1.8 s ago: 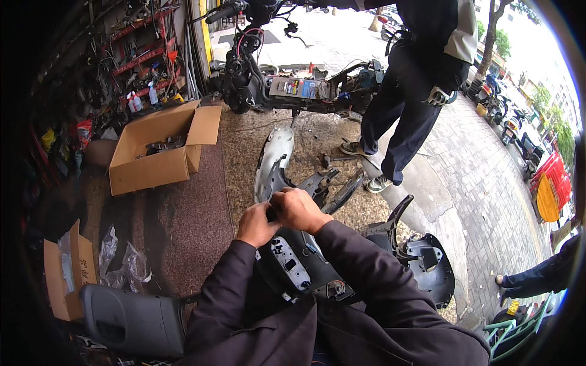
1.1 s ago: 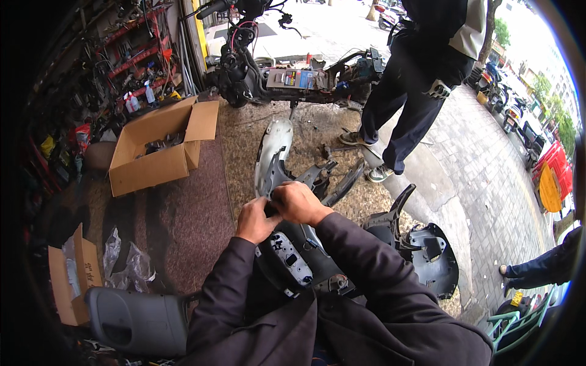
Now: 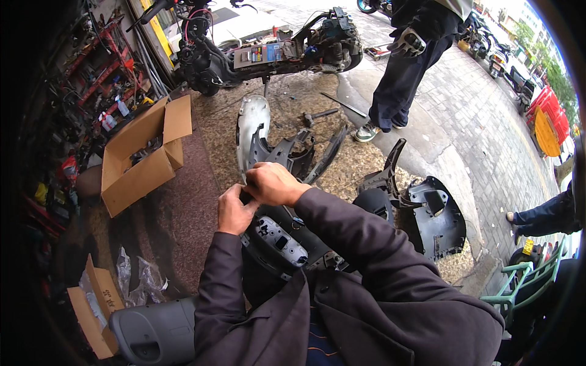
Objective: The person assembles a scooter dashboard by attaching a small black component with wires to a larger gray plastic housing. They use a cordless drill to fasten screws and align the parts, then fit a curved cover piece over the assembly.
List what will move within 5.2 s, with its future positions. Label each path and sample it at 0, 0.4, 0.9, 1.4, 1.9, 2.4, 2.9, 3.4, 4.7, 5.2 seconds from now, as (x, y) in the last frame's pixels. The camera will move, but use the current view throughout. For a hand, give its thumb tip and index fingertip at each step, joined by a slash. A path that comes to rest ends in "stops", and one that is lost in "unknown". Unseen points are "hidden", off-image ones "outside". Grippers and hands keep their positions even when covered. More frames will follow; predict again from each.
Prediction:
gray plastic dashboard housing: (286, 238) (285, 238) (285, 237) (289, 227) (268, 219) (283, 218) (298, 218) (303, 228) (301, 228) (301, 224)
green cordless drill: hidden hidden hidden hidden (376, 272) (377, 272) (433, 220) (435, 172) (336, 164) (319, 143)
small black wired component: (246, 196) (247, 196) (247, 196) (252, 191) (231, 187) (246, 182) (254, 186) (270, 182) (272, 179) (267, 184)
left hand: (261, 197)/(248, 193) (264, 197)/(248, 193) (262, 197)/(248, 193) (258, 201)/(246, 192) (234, 194)/(228, 181) (249, 195)/(240, 179) (258, 197)/(249, 183) (272, 194)/(258, 177) (264, 183)/(260, 178) (263, 184)/(259, 179)
right hand: (246, 190)/(254, 184) (247, 190)/(255, 184) (247, 191)/(253, 185) (294, 169)/(298, 154) (388, 263)/(388, 266) (369, 278)/(367, 282) (420, 245)/(426, 239) (433, 195)/(424, 171) (345, 190)/(330, 163) (329, 177)/(304, 157)

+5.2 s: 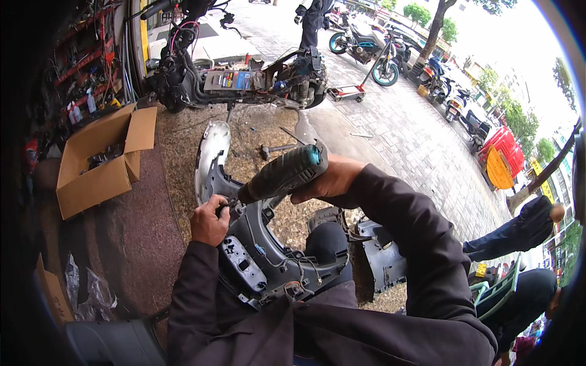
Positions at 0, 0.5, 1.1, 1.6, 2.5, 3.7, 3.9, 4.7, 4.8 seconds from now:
green cordless drill: (291, 174) (288, 171) (284, 168) (275, 160) (286, 222) (265, 201) (257, 194) (263, 191) (263, 191)
small black wired component: (231, 209) (232, 207) (234, 211) (231, 212) (219, 228) stops
left hand: (226, 208)/(223, 203) (238, 220)/(225, 199) (237, 221)/(222, 202) (235, 222)/(222, 206) (216, 255)/(201, 236) (217, 242)/(212, 238) stops
right hand: (295, 205)/(274, 185) (294, 200)/(276, 182) (293, 194)/(278, 177) (288, 188)/(274, 173) (299, 245)/(286, 220) (278, 225)/(261, 207) (274, 216)/(259, 202) (279, 207)/(268, 197) (281, 210)/(270, 199)

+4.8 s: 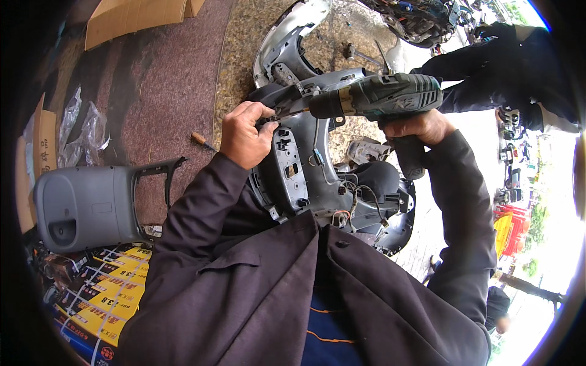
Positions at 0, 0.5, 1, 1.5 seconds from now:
gray plastic dashboard housing: (313, 165) (313, 165) (306, 168) (312, 145)
green cordless drill: (388, 102) (383, 100) (397, 119) (415, 213)
left hand: (273, 124)/(270, 114) (271, 123)/(268, 115) (260, 129)/(249, 93) (271, 94)/(268, 68)
right hand: (386, 134)/(377, 111) (380, 134)/(371, 105) (397, 151)/(404, 121) (399, 213)/(409, 208)

